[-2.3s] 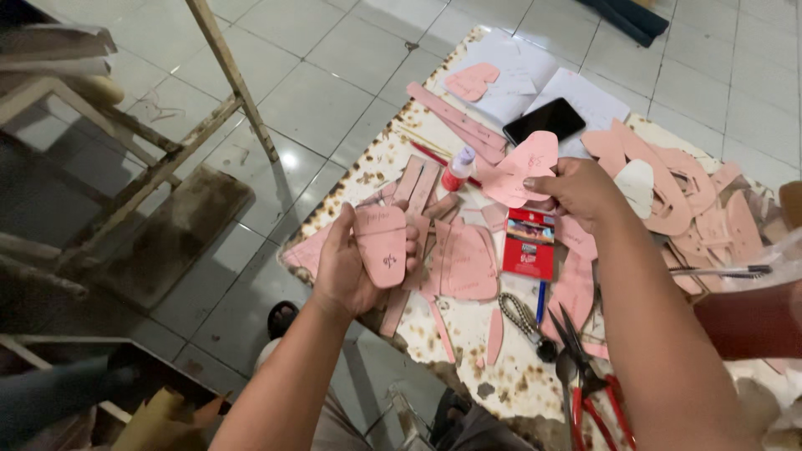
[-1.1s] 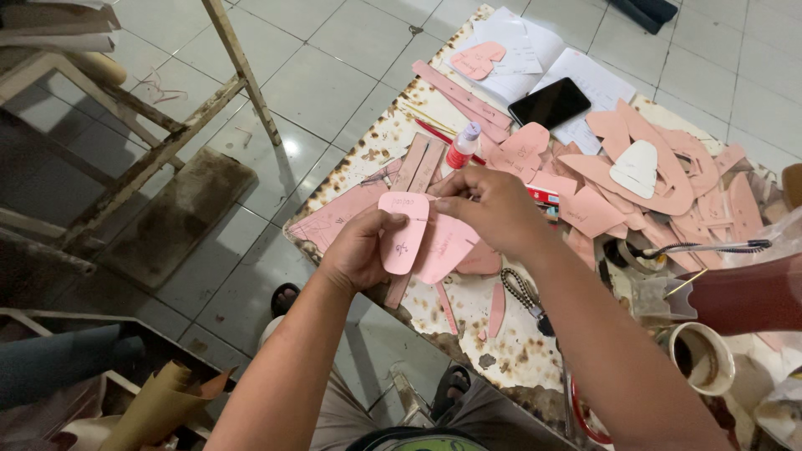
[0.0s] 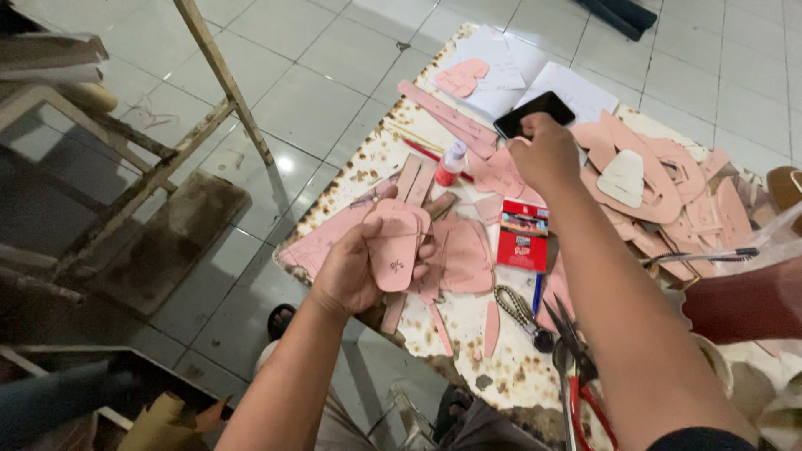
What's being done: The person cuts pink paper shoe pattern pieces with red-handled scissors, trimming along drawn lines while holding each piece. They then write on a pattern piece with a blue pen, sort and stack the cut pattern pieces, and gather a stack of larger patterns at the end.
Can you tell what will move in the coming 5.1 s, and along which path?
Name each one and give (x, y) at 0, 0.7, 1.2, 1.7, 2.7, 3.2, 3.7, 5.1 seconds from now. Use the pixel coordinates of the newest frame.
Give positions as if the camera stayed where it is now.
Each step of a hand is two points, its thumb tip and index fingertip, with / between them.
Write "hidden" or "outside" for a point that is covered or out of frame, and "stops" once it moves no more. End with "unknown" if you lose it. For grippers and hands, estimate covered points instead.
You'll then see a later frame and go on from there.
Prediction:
small pink tongue-shaped pattern stack: (392, 247) (392, 256) (386, 255) (394, 263) (406, 239) (372, 234) (388, 322) (423, 380)
small rounded pink pattern pieces: (461, 78) (464, 76) (492, 204) (421, 225) hidden hidden hidden hidden
pink pattern piece with handwriting: (497, 172) (497, 172) (497, 172) (514, 162) (378, 198) (331, 186) (353, 259) (421, 300)
small slotted pink pattern piece: (462, 256) (462, 256) (462, 256) (462, 256) (462, 256) (482, 265) (525, 288) (484, 376)
left hand: (379, 220)/(399, 193) (378, 227)/(417, 227) (384, 233)/(417, 226) (397, 241)/(407, 213) (375, 215)/(391, 198) (340, 208)/(361, 195) (370, 289)/(390, 263) (414, 344)/(422, 320)
right hand: (501, 134)/(521, 111) (452, 85)/(461, 82) (523, 154)/(510, 167) (493, 150)/(527, 116) (443, 297)/(453, 273) (434, 312)/(436, 278) (540, 269)/(546, 258) (500, 372)/(499, 355)

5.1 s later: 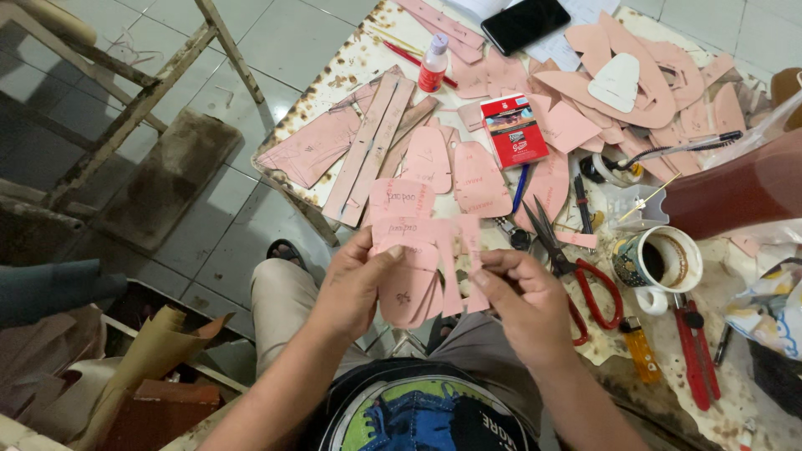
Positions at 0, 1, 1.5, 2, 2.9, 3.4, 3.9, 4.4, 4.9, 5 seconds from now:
small pink tongue-shaped pattern stack: (406, 283) (433, 343) (434, 271) (382, 261) (326, 332) (245, 362) outside (149, 428) outside outside
small slotted pink pattern piece: (457, 263) (452, 335) hidden hidden hidden hidden hidden hidden hidden hidden
left hand: (397, 249)/(406, 229) (452, 322)/(462, 280) (434, 255)/(424, 208) (394, 220)/(384, 193) (49, 424)/outside outside outside outside outside outside
right hand: (480, 276)/(480, 261) (462, 335)/(469, 273) (446, 308)/(464, 247) (430, 258)/(432, 192) (386, 279)/(360, 245) (336, 288)/(315, 257) (273, 326)/(255, 312) (271, 312)/(251, 297) (243, 406)/(228, 388) (225, 418)/(211, 402)

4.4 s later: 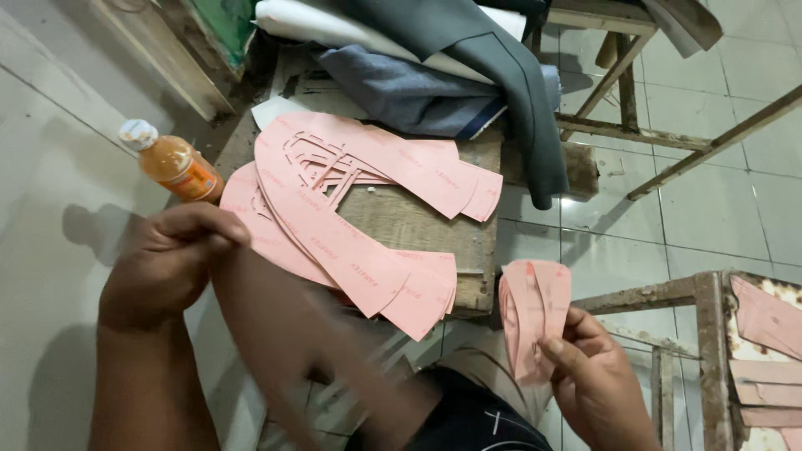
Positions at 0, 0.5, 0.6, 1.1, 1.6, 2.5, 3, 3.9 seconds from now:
small pink tongue-shaped pattern stack: (534, 318) (427, 335) (413, 331) (439, 420) (470, 181) (446, 188) stops
large plain U-shaped pink pattern: (294, 332) (201, 393) (217, 408) (220, 403) (162, 415) (176, 398) (178, 404) (171, 426)
stack of large pink cutout patterns: (338, 207) (338, 207) (338, 207) (354, 250) (346, 284) (366, 253) (377, 255) (358, 313)
left hand: (226, 237)/(238, 235) (275, 264)/(299, 303) (314, 277)/(337, 308) (351, 315)/(347, 345) (278, 338)/(320, 313) (284, 341)/(319, 320) (284, 343)/(320, 320) (292, 352)/(327, 343)
right hand: (549, 335)/(540, 304) (467, 344)/(461, 317) (460, 335)/(450, 309) (489, 428)/(484, 396) (506, 183)/(503, 164) (471, 270)/(491, 243) (502, 283)/(510, 260) (444, 377)/(449, 282)

